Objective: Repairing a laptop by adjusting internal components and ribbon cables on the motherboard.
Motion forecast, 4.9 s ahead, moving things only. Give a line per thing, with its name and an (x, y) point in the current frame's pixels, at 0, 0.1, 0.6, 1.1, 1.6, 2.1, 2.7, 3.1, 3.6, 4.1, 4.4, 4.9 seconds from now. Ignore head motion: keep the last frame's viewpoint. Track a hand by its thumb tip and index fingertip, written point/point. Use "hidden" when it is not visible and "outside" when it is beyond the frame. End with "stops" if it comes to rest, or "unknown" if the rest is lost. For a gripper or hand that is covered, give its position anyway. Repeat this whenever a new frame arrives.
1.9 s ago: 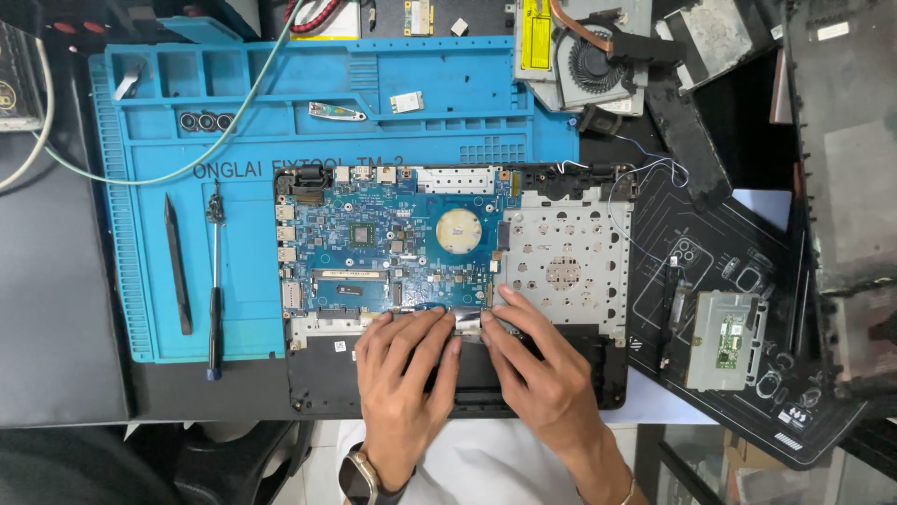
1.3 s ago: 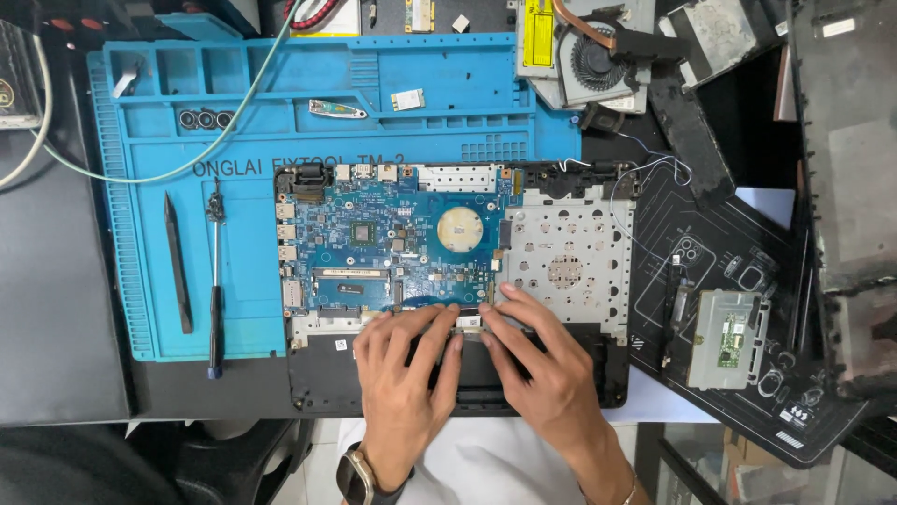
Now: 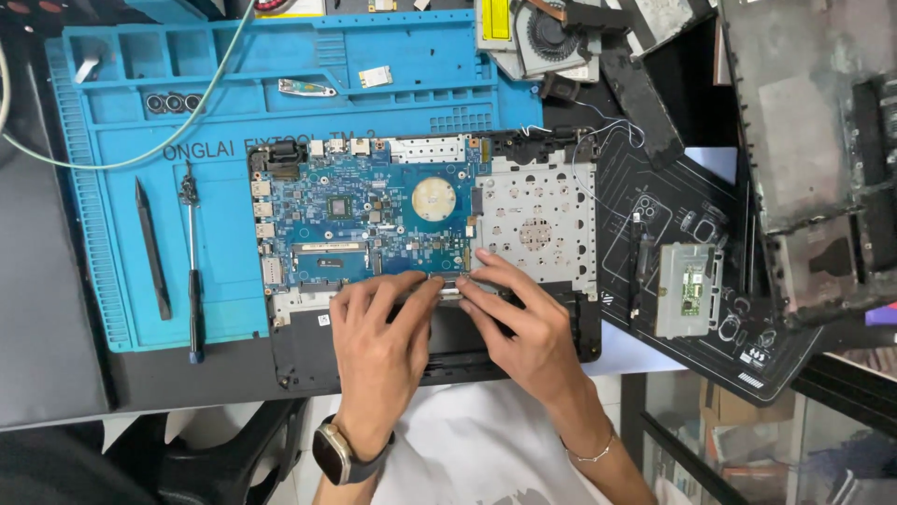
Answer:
left hand: (426, 312)/(436, 279) (425, 311)/(437, 278) (429, 308)/(434, 283) (431, 302)/(430, 287) (438, 298)/(428, 287) (441, 296)/(430, 279) (362, 400)/(345, 368) (376, 391)/(364, 371) (314, 345)/(263, 312) (296, 292)/(255, 280) (300, 288)/(257, 276) (305, 264)/(261, 265)
right hand: (470, 304)/(464, 283) (471, 302)/(463, 284) (470, 296)/(470, 283) (465, 293)/(470, 280) (466, 291)/(471, 280) (467, 290)/(469, 275) (455, 401)/(458, 365) (455, 390)/(454, 359) (457, 387)/(462, 360) (459, 386)/(464, 356) (513, 338)/(538, 305) (580, 276)/(636, 225)

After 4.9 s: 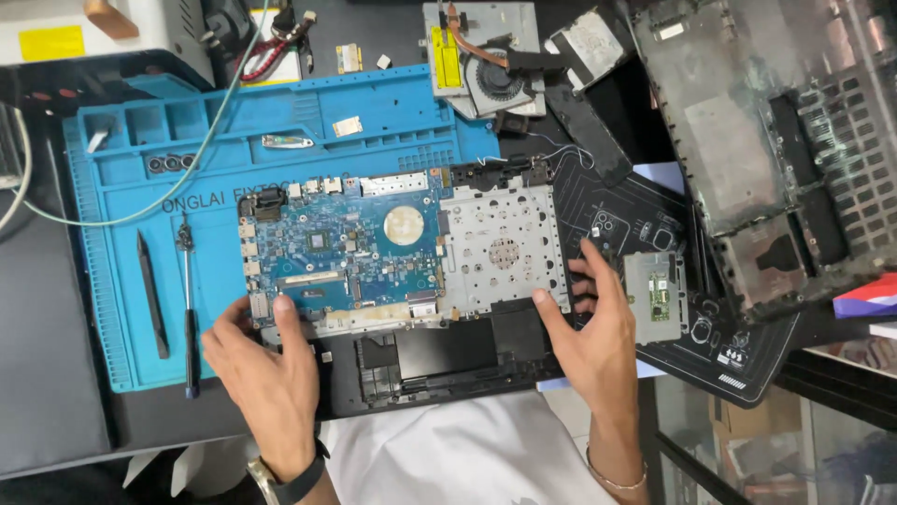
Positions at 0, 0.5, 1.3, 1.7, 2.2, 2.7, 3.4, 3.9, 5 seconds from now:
open laptop chassis with blue motherboard: (408, 290) (408, 269) (403, 206) stops
flat ribbon cable with white label: (423, 307) (423, 307) (423, 307) (426, 243) (425, 235) (422, 237) stops
left hand: (285, 302)/(247, 307) (266, 285)/(240, 288) (335, 236)/(286, 205) (412, 251)/(403, 215) (408, 241)/(399, 228) (405, 239)/(395, 231) (404, 237)/(397, 223) (408, 239)/(398, 235) (413, 246)/(396, 236)
right hand: (539, 295)/(585, 244) (556, 280)/(597, 233) (494, 244)/(513, 200) (439, 247)/(435, 220) (435, 243)/(437, 225) (436, 240)/(445, 220) (435, 242)/(441, 224) (438, 236)/(441, 223) (441, 234)/(443, 222)

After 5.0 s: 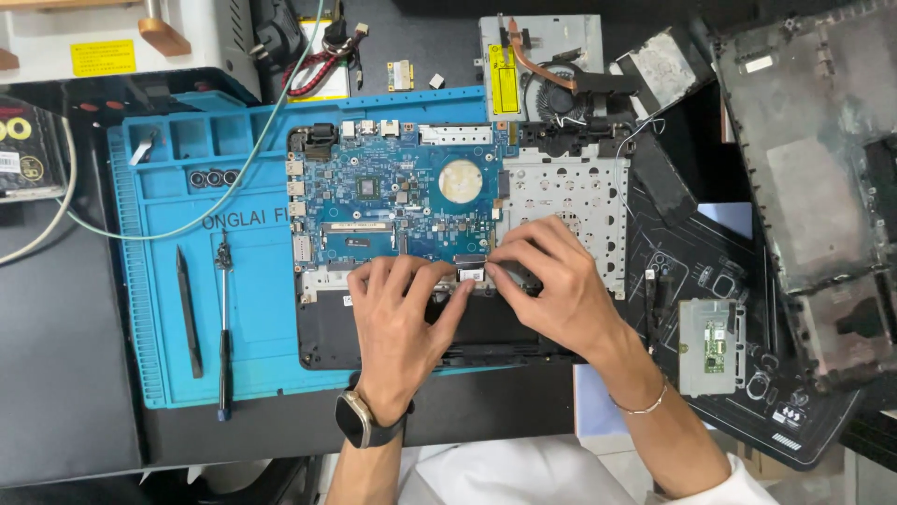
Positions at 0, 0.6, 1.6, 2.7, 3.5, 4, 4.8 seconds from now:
left hand: (466, 282)/(450, 271) (458, 278)/(449, 270) (462, 281)/(450, 269) (456, 278)/(447, 269) (453, 275)/(444, 269) stops

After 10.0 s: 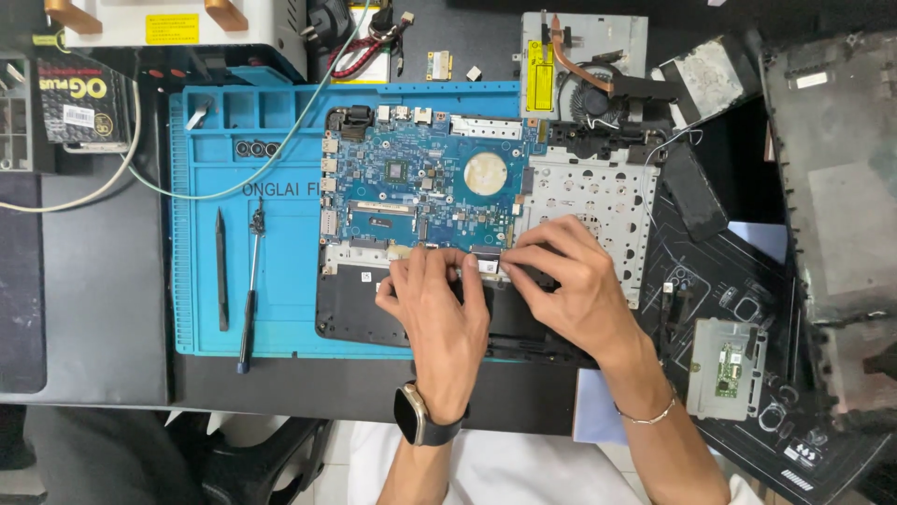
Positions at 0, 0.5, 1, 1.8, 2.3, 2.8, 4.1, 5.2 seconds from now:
right hand: (511, 267)/(510, 255) (510, 269)/(512, 257) (508, 271)/(514, 252) (507, 262)/(511, 240) (509, 263)/(508, 244) (510, 265)/(509, 244) (514, 260)/(516, 240) (512, 266)/(514, 235)

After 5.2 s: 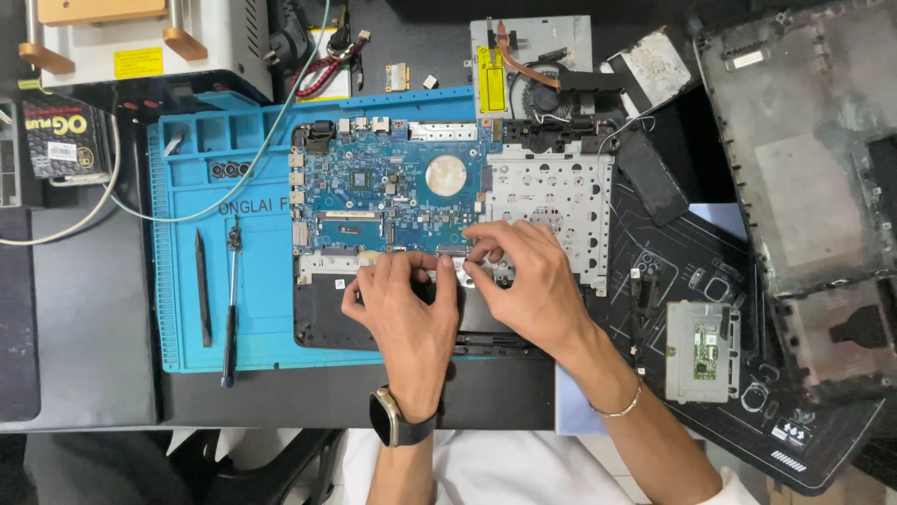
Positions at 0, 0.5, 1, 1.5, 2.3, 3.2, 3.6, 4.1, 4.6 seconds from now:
left hand: (450, 262)/(435, 269) (450, 257)/(431, 265) (439, 260)/(431, 268) (434, 263)/(426, 264) (438, 269)/(428, 274) (428, 260)/(427, 253) (425, 259)/(422, 255) (425, 262)/(422, 256) (422, 270)/(421, 259)
right hand: (472, 266)/(470, 236) (470, 262)/(464, 248) (471, 263)/(465, 245) (472, 257)/(469, 244) (467, 274)/(470, 259) (472, 260)/(470, 243) (468, 260)/(464, 237) (468, 261)/(465, 240) (472, 271)/(466, 257)

